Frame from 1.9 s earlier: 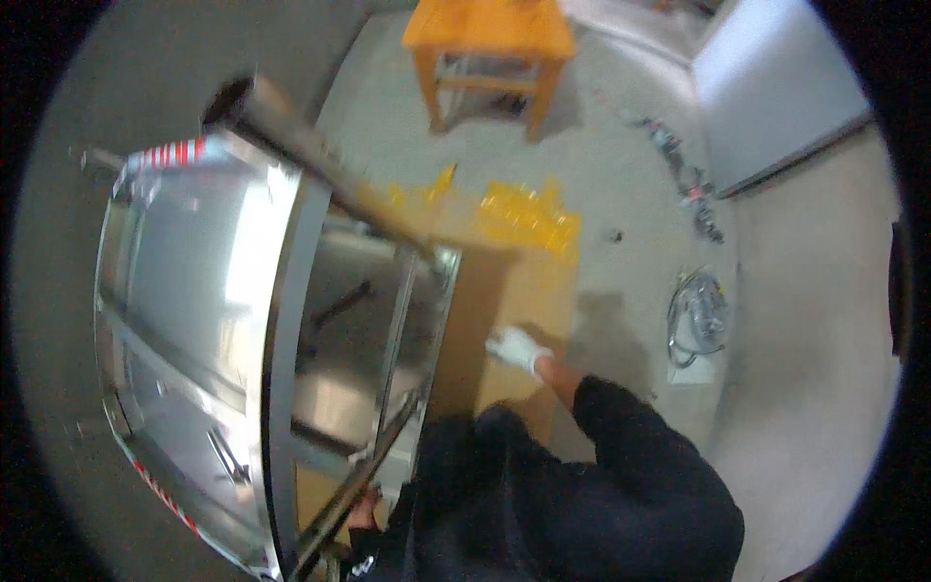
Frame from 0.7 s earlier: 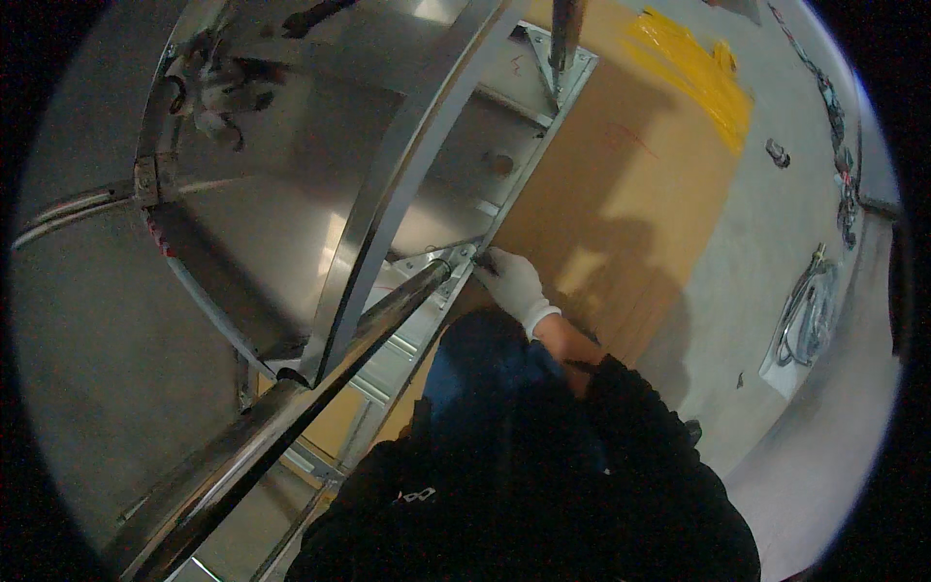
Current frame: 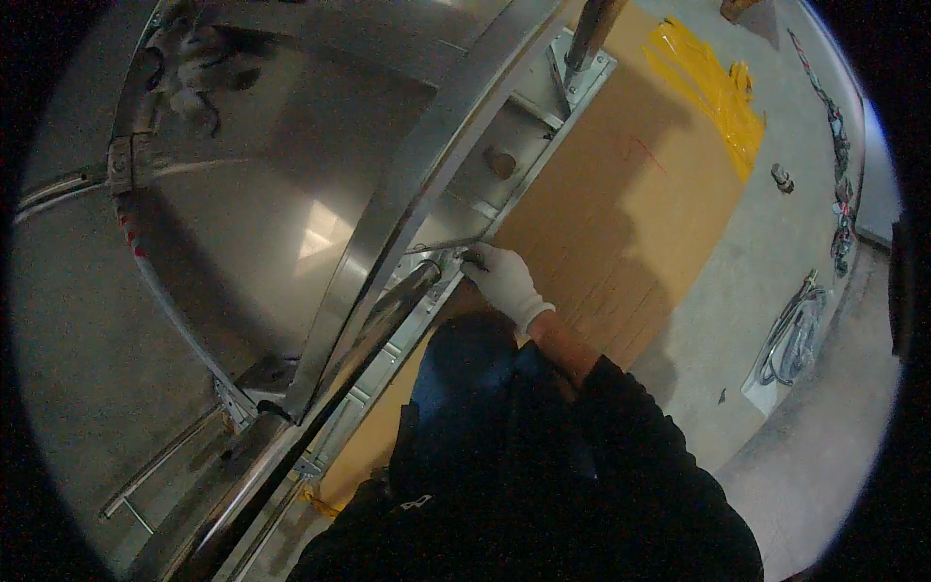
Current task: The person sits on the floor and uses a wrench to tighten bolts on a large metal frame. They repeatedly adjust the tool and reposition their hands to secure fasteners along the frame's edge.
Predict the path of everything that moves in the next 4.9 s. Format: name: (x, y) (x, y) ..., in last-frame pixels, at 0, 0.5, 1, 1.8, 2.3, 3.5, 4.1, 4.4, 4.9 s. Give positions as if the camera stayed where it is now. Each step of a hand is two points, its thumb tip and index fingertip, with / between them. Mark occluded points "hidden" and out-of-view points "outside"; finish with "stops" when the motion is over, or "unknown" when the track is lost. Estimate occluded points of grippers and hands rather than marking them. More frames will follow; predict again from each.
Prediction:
small metal hex wrench: (463, 258) (461, 255) (461, 258) hidden hidden hidden (483, 256) (479, 261) hidden
right hand: (466, 267)/(469, 257) (464, 262)/(470, 253) (461, 267)/(466, 259) (464, 255)/(466, 249) (474, 258)/(474, 251) (491, 255)/(491, 243) (480, 267)/(489, 257) (483, 260)/(476, 257) (480, 254)/(473, 255)

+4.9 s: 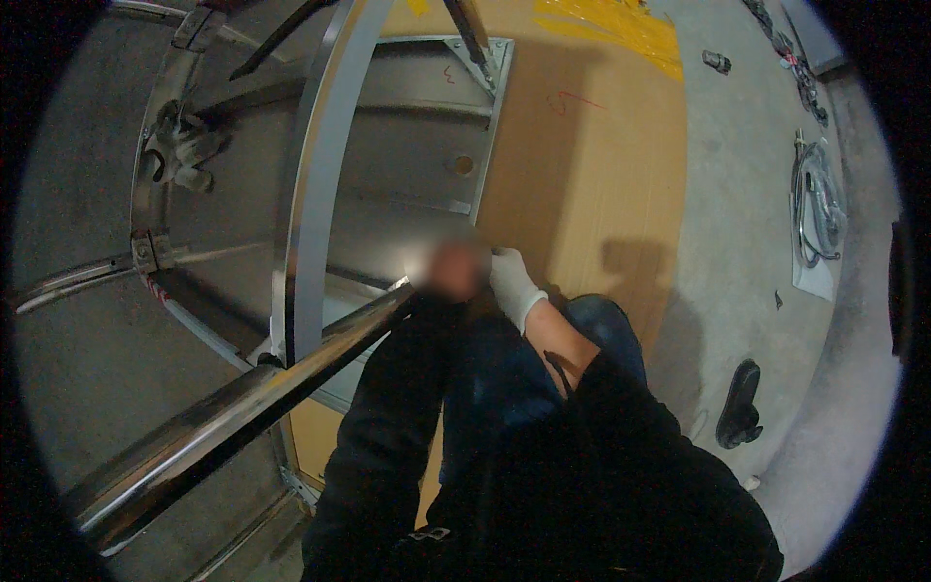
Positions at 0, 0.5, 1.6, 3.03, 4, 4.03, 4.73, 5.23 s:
left hand: (476, 257)/(470, 250) (476, 253)/(466, 248) (513, 321)/(505, 309) (536, 331)/(518, 316) stops
right hand: (479, 251)/(475, 257) (468, 228)/(472, 230) (423, 261)/(424, 258) (480, 241)/(479, 242) (480, 241)/(479, 241) (479, 241)/(479, 240) (473, 245)/(478, 248) (480, 241)/(483, 243)

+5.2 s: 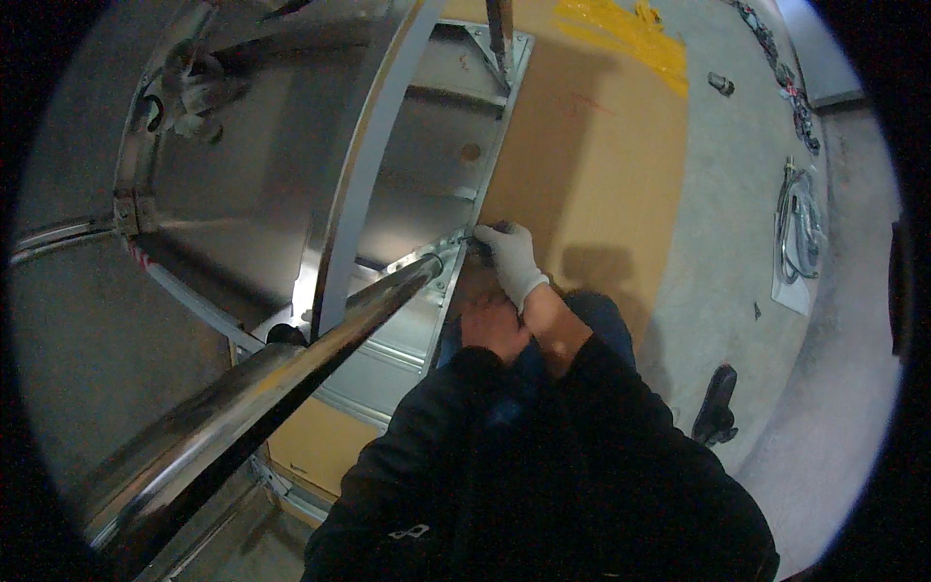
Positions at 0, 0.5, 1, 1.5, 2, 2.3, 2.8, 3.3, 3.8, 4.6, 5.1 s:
left hand: (529, 319)/(511, 302) (471, 274)/(442, 245) (467, 279)/(445, 245) (460, 273)/(435, 245) (453, 249)/(441, 239) (451, 245)/(441, 242) (449, 246)/(441, 242) (454, 253)/(441, 246) (454, 252)/(443, 245) (449, 240)/(440, 242) (445, 241)/(441, 240)
right hand: (476, 229)/(477, 232) (480, 224)/(475, 226) (476, 225)/(472, 230) (469, 231)/(469, 232) (469, 230)/(470, 231) (468, 228)/(470, 226) (467, 231)/(469, 230) (467, 229)/(467, 228) (466, 232)/(469, 230) (466, 231)/(476, 230) (456, 232)/(460, 235)

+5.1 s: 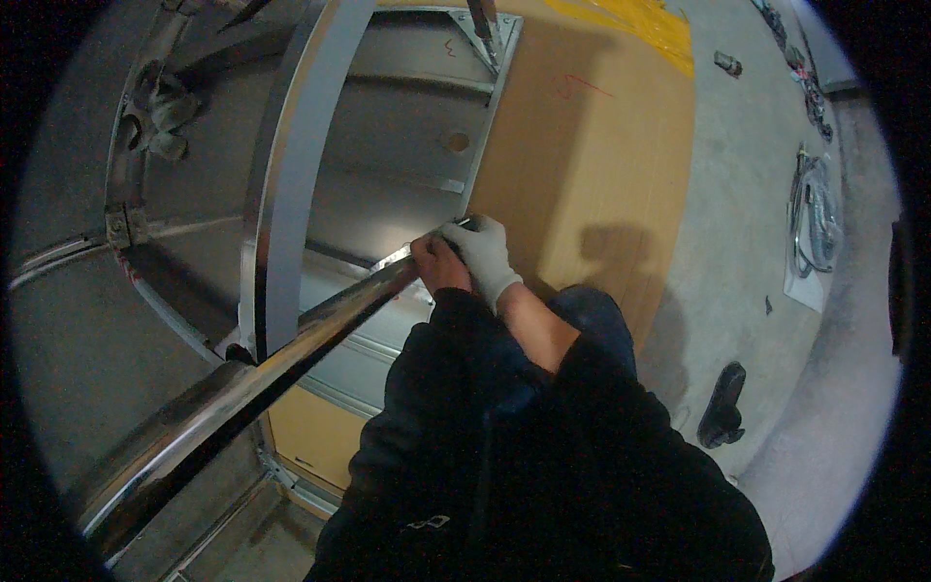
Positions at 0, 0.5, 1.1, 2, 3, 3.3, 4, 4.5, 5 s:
left hand: (435, 236)/(432, 235) (486, 329)/(471, 313) (502, 328)/(483, 306) (504, 320)/(486, 299) stops

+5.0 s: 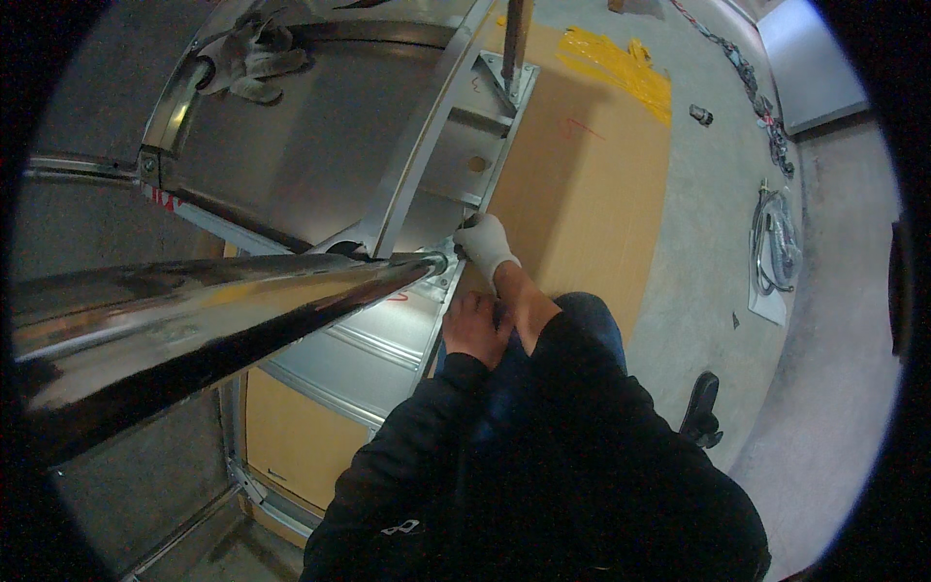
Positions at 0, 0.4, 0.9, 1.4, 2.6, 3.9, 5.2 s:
small metal hex wrench: (455, 243) (452, 244) (450, 243) hidden (463, 242) (451, 243) (454, 280)
left hand: (506, 314)/(489, 302) (505, 316)/(488, 302) (503, 317)/(487, 302) (505, 316)/(492, 301) (512, 315)/(496, 295) (507, 306)/(490, 294) (459, 300)/(451, 287)
right hand: (457, 236)/(461, 233) (451, 233)/(457, 234) (454, 232)/(459, 227) (444, 250)/(445, 246) (464, 240)/(465, 239) (453, 235)/(457, 234) (457, 277)/(455, 272)

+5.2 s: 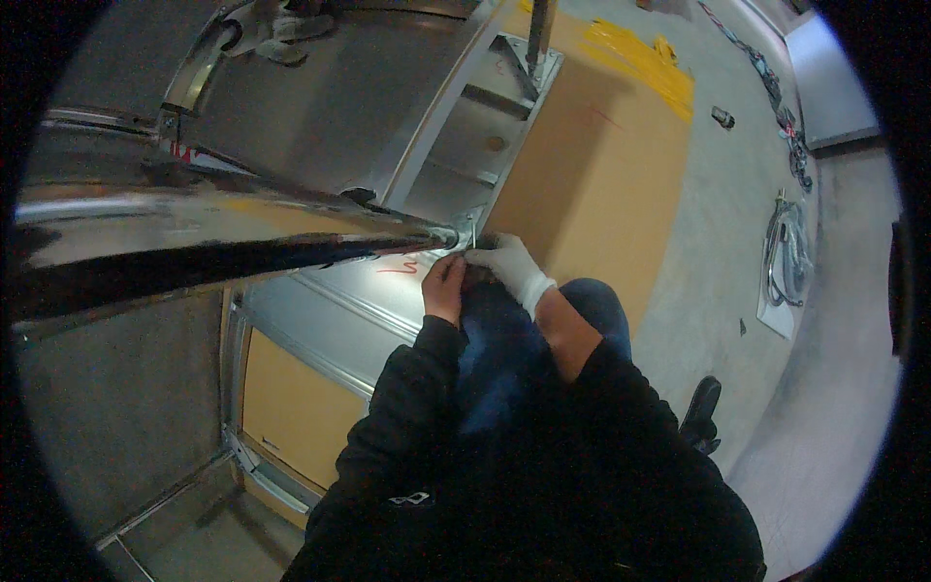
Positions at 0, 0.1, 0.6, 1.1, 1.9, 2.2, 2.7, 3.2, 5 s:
left hand: (468, 277)/(461, 263) (464, 268)/(460, 257) (454, 268)/(458, 266) (449, 264)/(439, 267) (449, 263)/(437, 267) (448, 267)/(444, 262) stops
right hand: (467, 252)/(466, 248) (470, 253)/(468, 251) (482, 269)/(469, 251) (476, 268)/(477, 260) (471, 268)/(471, 260) (475, 268)/(471, 265) (472, 266)/(471, 266) (471, 266)/(470, 263) (475, 261)/(478, 257)

